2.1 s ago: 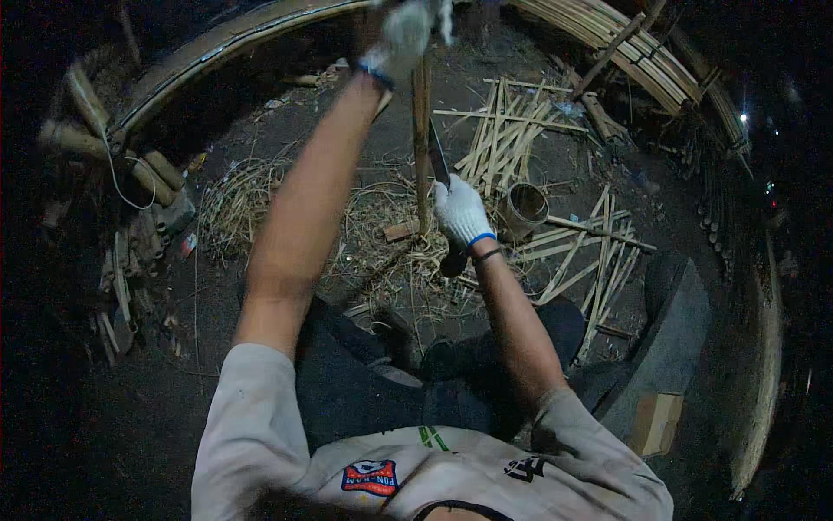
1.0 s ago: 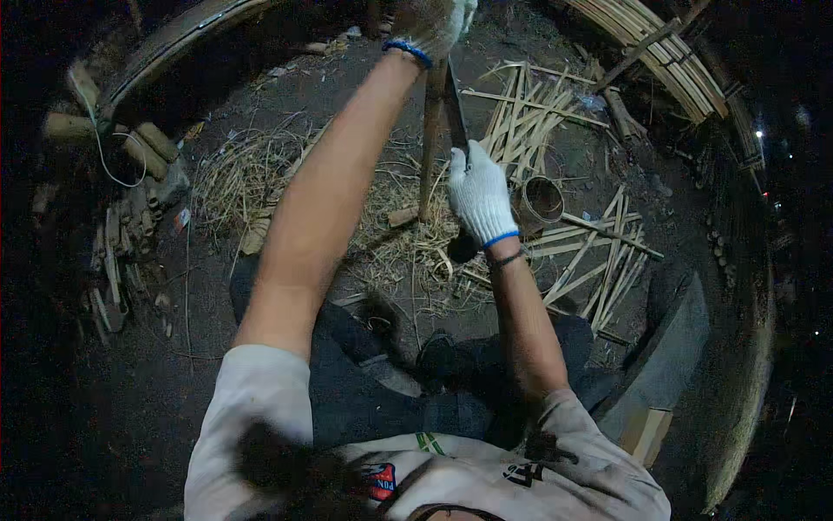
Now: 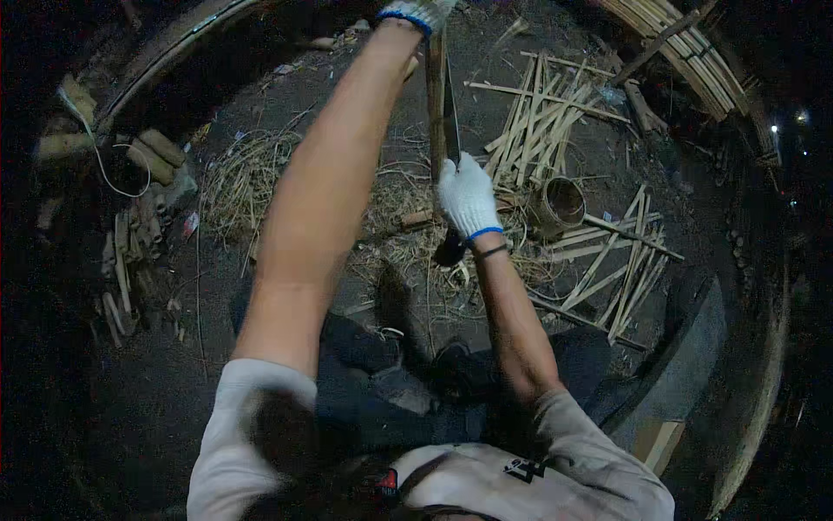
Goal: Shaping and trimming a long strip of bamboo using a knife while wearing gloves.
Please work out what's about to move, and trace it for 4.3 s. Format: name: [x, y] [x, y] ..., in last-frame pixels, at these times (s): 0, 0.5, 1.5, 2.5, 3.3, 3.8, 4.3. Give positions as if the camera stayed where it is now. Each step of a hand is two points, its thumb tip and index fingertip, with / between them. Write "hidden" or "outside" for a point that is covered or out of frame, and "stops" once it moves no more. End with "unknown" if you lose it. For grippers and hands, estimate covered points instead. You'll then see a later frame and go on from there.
long bamboo strip: [435, 111] [437, 103] [413, 115] [423, 114] [433, 136] [450, 132] [427, 110]
long knife with curved dark handle: [452, 137] [451, 154] [431, 212] [459, 74] [461, 138] [465, 153] [445, 147]
right hand: [450, 160]/[456, 163] [439, 182]/[448, 183] [437, 225]/[443, 228] [466, 102]/[462, 121] [464, 149]/[472, 161] [460, 171]/[465, 178] [443, 172]/[450, 182]

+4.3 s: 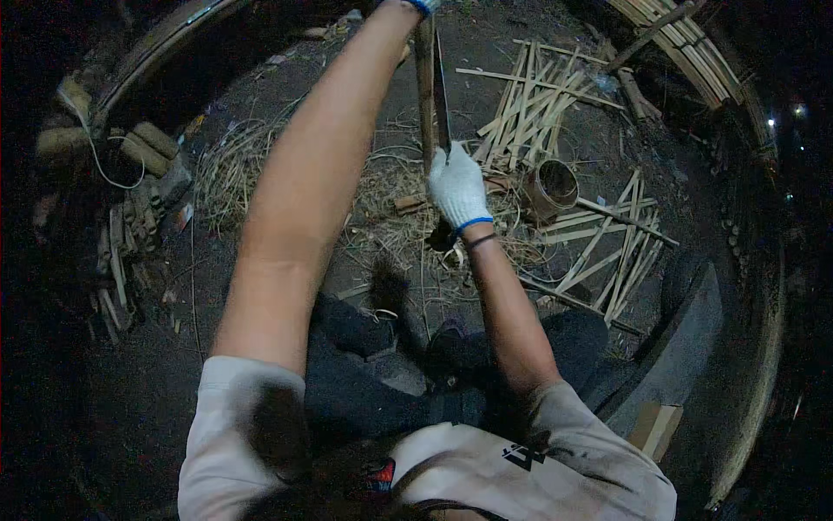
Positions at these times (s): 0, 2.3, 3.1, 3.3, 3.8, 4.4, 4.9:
long bamboo strip: [426, 91] [417, 85] [276, 168] [296, 154] [409, 164] [432, 177] [405, 170]
long knife with curved dark handle: [442, 130] [428, 229] [515, 214] [537, 213] [537, 199] [569, 203] [564, 208]
left hand: outside outside [278, 153]/[282, 151] [251, 143]/[256, 141] [305, 153]/[315, 154] [332, 160]/[332, 153] [329, 156]/[323, 150]
right hand: [441, 154]/[447, 164] [445, 245]/[448, 245] [506, 222]/[506, 231] [517, 212]/[513, 223] [535, 204]/[518, 203] [554, 206]/[544, 206] [549, 206]/[543, 208]

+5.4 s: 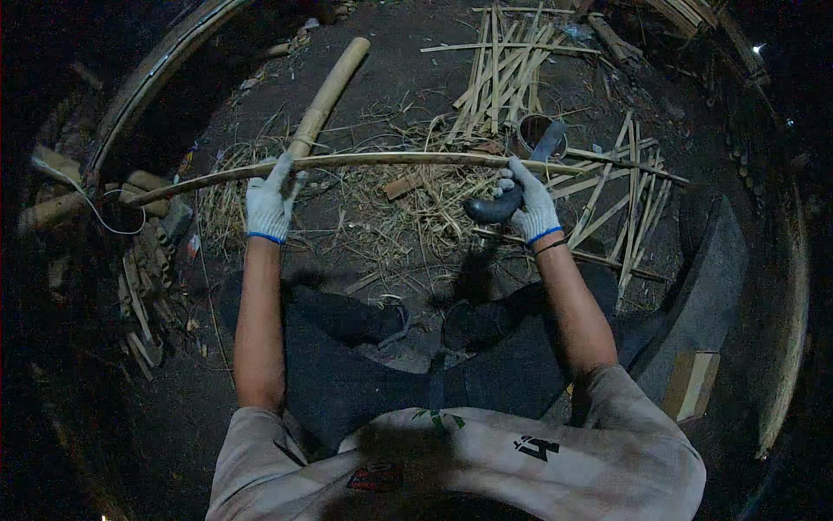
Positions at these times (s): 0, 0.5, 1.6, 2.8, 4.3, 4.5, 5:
long bamboo strip: [362, 159] [350, 171] [333, 152] [318, 230] [352, 257] [354, 271] [346, 272]
long knife with curved dark handle: [538, 156] [541, 162] [540, 162] [524, 166] [437, 164] [452, 153] [486, 192]
left hand: [287, 158]/[281, 161] [226, 171]/[244, 173] [242, 169]/[253, 169] [372, 227]/[354, 230] [386, 238]/[371, 251] [386, 253]/[369, 269] [374, 252]/[363, 263]
right hand: [516, 160]/[511, 164] [530, 156]/[522, 165] [528, 156]/[520, 162] [499, 165]/[486, 178] [478, 198]/[473, 187] [487, 190]/[487, 184] [478, 200]/[486, 207]

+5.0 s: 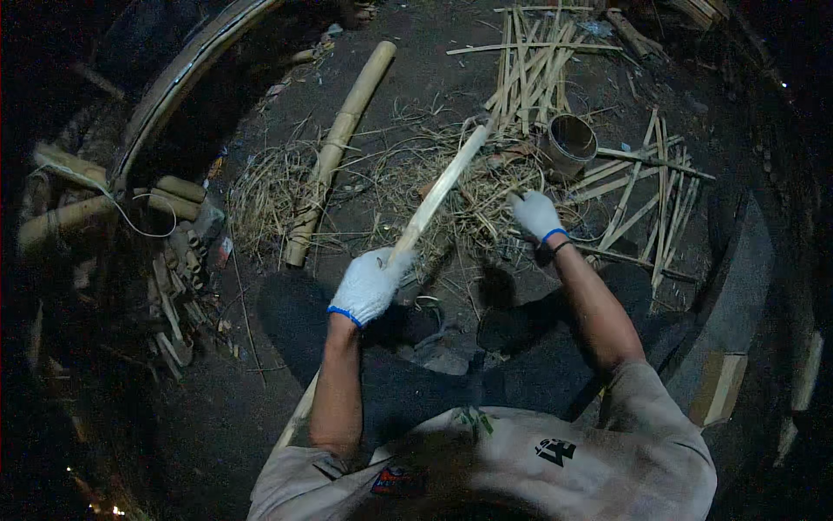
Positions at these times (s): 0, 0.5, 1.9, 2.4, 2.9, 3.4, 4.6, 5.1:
long bamboo strip: [380, 276] [383, 277] [387, 270] [381, 269] [381, 268] [391, 274] [384, 274] [372, 261]
long knife with curved dark handle: [515, 193] [466, 163] [476, 161] [479, 157] [462, 171] [463, 170] [457, 180] [520, 159]
left hand: [409, 255]/[397, 266] [412, 263]/[398, 276] [402, 263]/[391, 280] [402, 259]/[390, 279] [401, 258]/[391, 262] [408, 263]/[398, 272] [400, 261]/[391, 272] [380, 246]/[381, 256]
right hand: [507, 201]/[516, 208] [498, 204]/[499, 200] [500, 201]/[499, 199] [510, 192]/[514, 189] [501, 203]/[499, 196] [497, 208]/[498, 203] [503, 201]/[502, 195] [510, 184]/[519, 204]

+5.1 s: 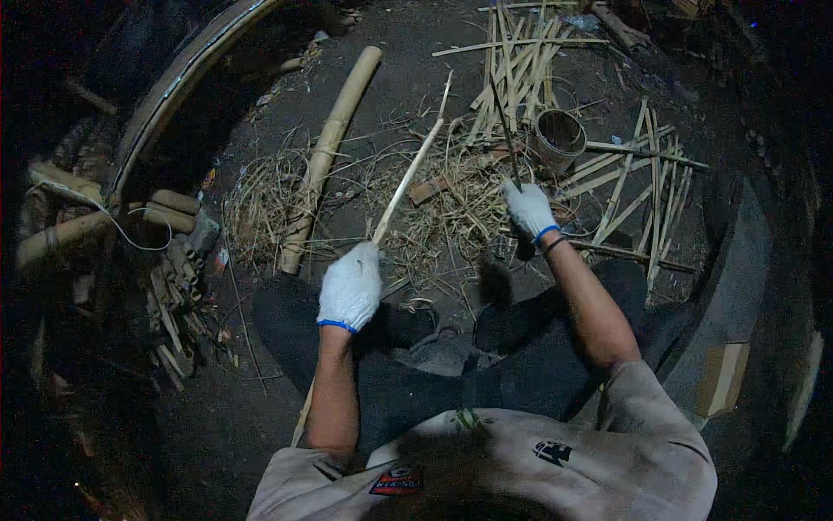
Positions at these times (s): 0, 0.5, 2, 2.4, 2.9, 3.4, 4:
long bamboo strip: [364, 263] [385, 275] [381, 268] [384, 265] [384, 271] [385, 270] [383, 291]
long knife with curved dark handle: [512, 156] [436, 199] [463, 165] [518, 171] [445, 183] [524, 145] [527, 149]
left hand: [371, 249]/[373, 259] [399, 262]/[390, 264] [394, 257]/[383, 272] [397, 259]/[386, 272] [398, 266]/[388, 263] [400, 268]/[392, 267] [413, 273]/[402, 275]
right hand: [502, 181]/[512, 201] [479, 217]/[481, 212] [491, 205]/[483, 191] [515, 187]/[522, 195] [489, 207]/[495, 201] [510, 165]/[511, 179] [509, 165]/[508, 176]

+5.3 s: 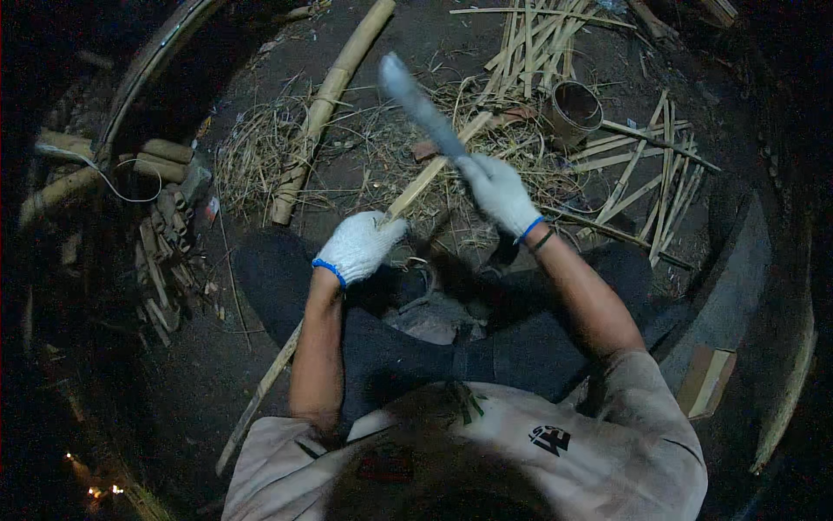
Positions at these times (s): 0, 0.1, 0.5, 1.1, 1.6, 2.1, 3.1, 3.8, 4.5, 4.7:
long bamboo strip: [362, 245] [361, 244] [362, 240] [291, 180] [184, 117] [255, 131] [404, 170] [404, 197] [360, 204] [340, 192]
long knife with curved dark handle: [449, 143] [466, 133] [472, 133] [552, 142] [533, 146] [519, 156] [505, 93] [466, 122] [459, 142] [460, 144]
left hand: [404, 225]/[387, 241] [405, 225]/[387, 241] [401, 221]/[384, 237] [324, 160]/[309, 153] [90, 89]/[121, 64] [135, 157]/[183, 148] [373, 157]/[359, 147] [388, 239]/[392, 252] [343, 288]/[321, 255] [251, 283]/[291, 224]
right hand: [464, 161]/[466, 168] [473, 157]/[472, 170] [476, 154]/[475, 164] [549, 134]/[536, 147] [523, 145]/[521, 159] [516, 141]/[509, 160] [501, 99]/[484, 117] [455, 105]/[451, 125] [448, 131]/[448, 144] [454, 127]/[447, 140]

